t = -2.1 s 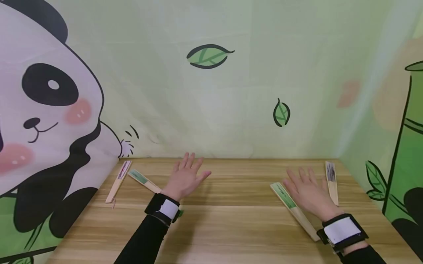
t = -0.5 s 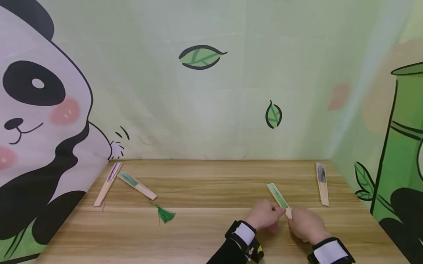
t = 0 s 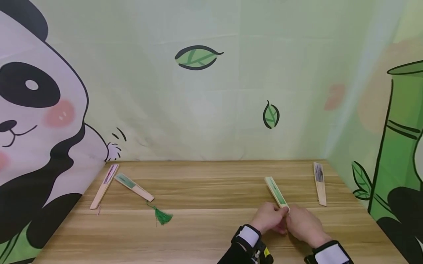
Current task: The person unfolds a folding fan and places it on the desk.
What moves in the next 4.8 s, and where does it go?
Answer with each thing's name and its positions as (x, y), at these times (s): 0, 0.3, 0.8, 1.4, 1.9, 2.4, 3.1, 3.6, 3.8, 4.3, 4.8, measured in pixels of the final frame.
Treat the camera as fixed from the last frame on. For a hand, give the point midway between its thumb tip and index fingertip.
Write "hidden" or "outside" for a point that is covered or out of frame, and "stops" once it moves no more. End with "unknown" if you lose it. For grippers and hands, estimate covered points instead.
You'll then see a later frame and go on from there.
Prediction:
light green folding fan with branch print: (284, 207) (282, 202) (269, 190) (231, 177) (213, 164) (214, 166) (217, 156) (219, 151) (219, 150) (219, 147) (219, 144)
left hand: (279, 208) (278, 204) (265, 192) (228, 178) (209, 163) (211, 166) (209, 162) (205, 160) (203, 160) (200, 157) (199, 156)
right hand: (280, 210) (279, 207) (265, 199) (228, 183) (211, 166) (212, 167) (223, 164) (229, 159) (229, 158) (231, 155) (235, 155)

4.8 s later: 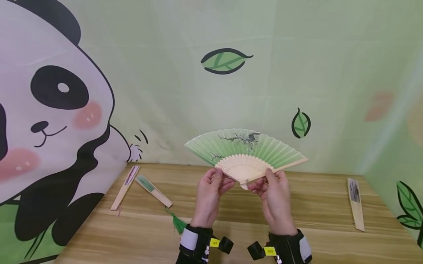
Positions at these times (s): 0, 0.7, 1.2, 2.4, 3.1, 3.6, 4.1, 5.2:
light green folding fan with branch print: (245, 154) (245, 154) (245, 154) (250, 155) (249, 152) (252, 155) (262, 165) (277, 182)
left hand: (221, 165) (219, 165) (219, 165) (222, 166) (222, 167) (225, 169) (237, 174) (253, 186)
right hand: (260, 166) (262, 165) (263, 167) (268, 167) (268, 170) (270, 171) (282, 176) (291, 184)

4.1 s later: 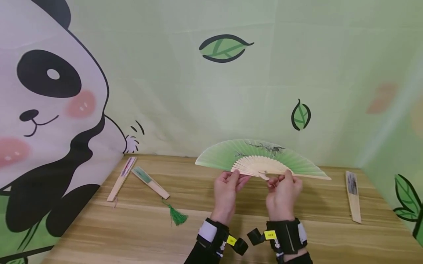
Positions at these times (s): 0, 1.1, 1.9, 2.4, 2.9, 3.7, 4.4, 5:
light green folding fan with branch print: (260, 158) (280, 176) (291, 180) (302, 180) (301, 182) (300, 185) (299, 183) (303, 184)
left hand: (235, 167) (251, 179) (261, 182) (267, 185) (265, 188) (259, 188) (257, 188) (259, 193)
right hand: (280, 169) (290, 177) (298, 181) (303, 187) (302, 190) (299, 193) (306, 194) (306, 193)

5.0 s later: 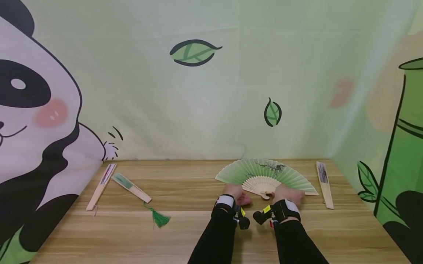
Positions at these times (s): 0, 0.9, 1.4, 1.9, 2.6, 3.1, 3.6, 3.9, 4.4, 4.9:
white floral folding fan: (325, 185) (325, 182) (324, 184) (307, 175) (279, 160) (234, 165) (217, 175) (217, 179) (217, 172) (219, 163)
left hand: (239, 189) (287, 180) unknown
right hand: (282, 185) (316, 181) (314, 188) unknown

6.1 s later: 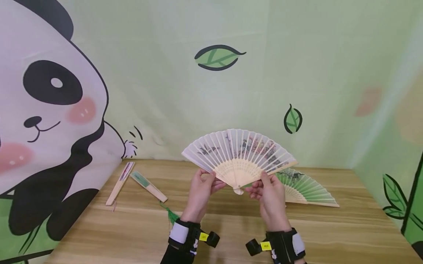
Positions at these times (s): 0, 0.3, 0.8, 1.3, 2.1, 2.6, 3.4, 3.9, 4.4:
white floral folding fan: (239, 158) (239, 156) (241, 155) (239, 154) (214, 163) (198, 175) (201, 189) (209, 202) (215, 210)
left hand: (212, 167) (210, 166) (210, 165) (210, 165) (191, 173) (177, 182) (178, 193) (184, 204) (190, 214)
right hand: (255, 170) (257, 171) (259, 171) (258, 172) (231, 175) (216, 183) (217, 197) (225, 209) (234, 220)

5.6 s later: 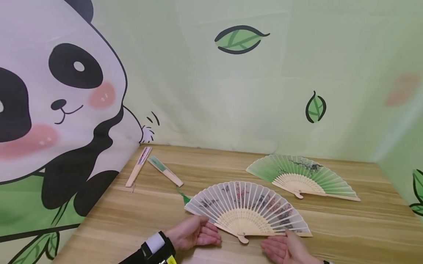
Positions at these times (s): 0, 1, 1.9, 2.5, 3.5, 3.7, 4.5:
teal folding fan with green tassel: (166, 171) (166, 171) (167, 171) (171, 168) (209, 157) (221, 159) (265, 173)
left hand: (211, 217) (174, 175) (171, 169) (177, 168) (210, 159) (221, 162) (261, 177)
right hand: (269, 227) (223, 208) (187, 175) (185, 177) (207, 164) (217, 167) (258, 184)

